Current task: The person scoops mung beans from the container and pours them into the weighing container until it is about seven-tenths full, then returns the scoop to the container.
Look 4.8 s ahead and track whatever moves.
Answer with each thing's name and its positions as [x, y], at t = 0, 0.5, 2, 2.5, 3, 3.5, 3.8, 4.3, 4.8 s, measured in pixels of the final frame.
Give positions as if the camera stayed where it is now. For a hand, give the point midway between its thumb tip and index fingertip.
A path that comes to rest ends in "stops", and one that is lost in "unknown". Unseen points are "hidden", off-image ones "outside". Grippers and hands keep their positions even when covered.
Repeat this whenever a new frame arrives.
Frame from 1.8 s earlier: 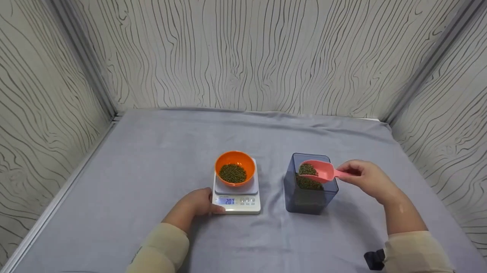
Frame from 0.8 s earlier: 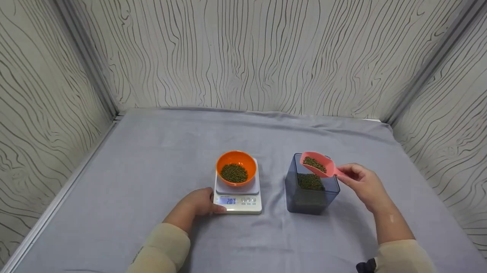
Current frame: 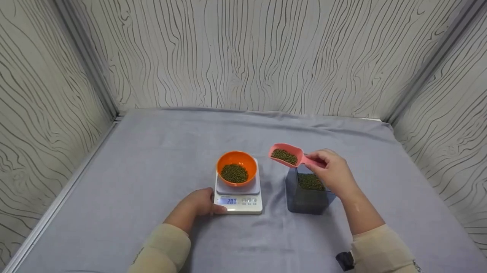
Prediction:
pink plastic scoop: [291, 156] [264, 161] [273, 151] [301, 145] [322, 157] [323, 169] [318, 177] [315, 177] [310, 179]
right hand: [310, 168] [281, 170] [294, 160] [320, 158] [342, 167] [342, 175] [331, 179] [331, 181] [324, 184]

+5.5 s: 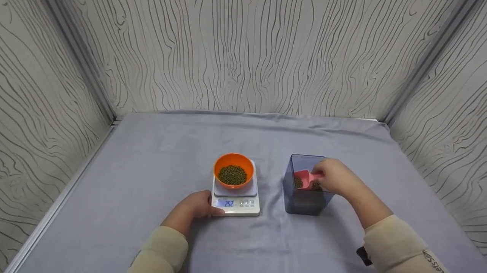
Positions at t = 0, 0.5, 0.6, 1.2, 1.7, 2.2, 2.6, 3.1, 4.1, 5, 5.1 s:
pink plastic scoop: [305, 179] [312, 178] [314, 179] [321, 174] [322, 173] [322, 173] [319, 159] [285, 156] [255, 162] [258, 161] [259, 160]
right hand: [321, 184] [329, 185] [330, 185] [341, 183] [340, 185] [341, 184] [338, 173] [303, 168] [276, 169] stops

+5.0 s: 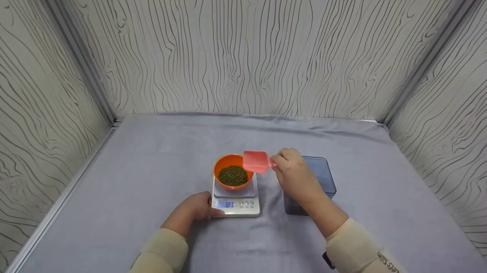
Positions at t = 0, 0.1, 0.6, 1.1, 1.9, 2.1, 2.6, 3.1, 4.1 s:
pink plastic scoop: [258, 162] [259, 161] [284, 155] [314, 161] [308, 180] [307, 183] [305, 184] [305, 184] [314, 181]
right hand: [277, 170] [279, 170] [304, 165] [334, 169] [321, 187] [319, 189] [321, 188] [318, 190] [331, 187]

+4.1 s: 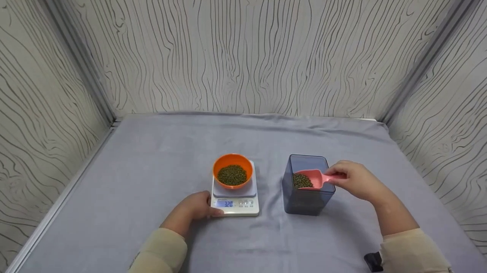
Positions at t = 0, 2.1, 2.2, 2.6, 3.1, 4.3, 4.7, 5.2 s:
pink plastic scoop: [314, 180] [316, 165] [312, 162] [281, 158] [258, 160] [255, 159] [276, 155] [313, 157]
right hand: [330, 186] [335, 177] [331, 175] [302, 168] [277, 167] [275, 166] [298, 163] [332, 166]

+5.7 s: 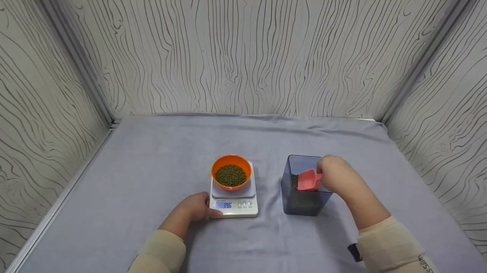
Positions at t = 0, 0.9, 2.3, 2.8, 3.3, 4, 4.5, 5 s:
pink plastic scoop: [309, 180] [301, 182] [310, 178] [317, 176] [319, 175] [318, 169] [290, 162] [260, 165]
right hand: [329, 182] [315, 185] [328, 183] [338, 184] [338, 186] [338, 181] [310, 172] [279, 175]

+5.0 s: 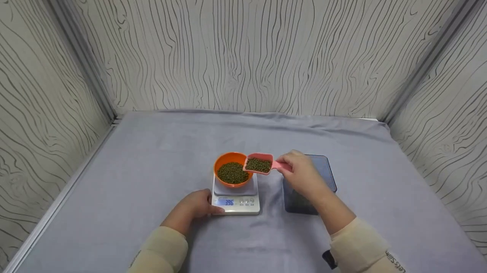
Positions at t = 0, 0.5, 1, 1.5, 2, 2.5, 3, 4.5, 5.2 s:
pink plastic scoop: [263, 163] [252, 164] [250, 164] [260, 158] [291, 156] [317, 163] [316, 179] [304, 180] [311, 177]
right hand: [282, 173] [271, 169] [270, 169] [281, 168] [312, 166] [338, 172] [336, 183] [318, 186] [328, 184]

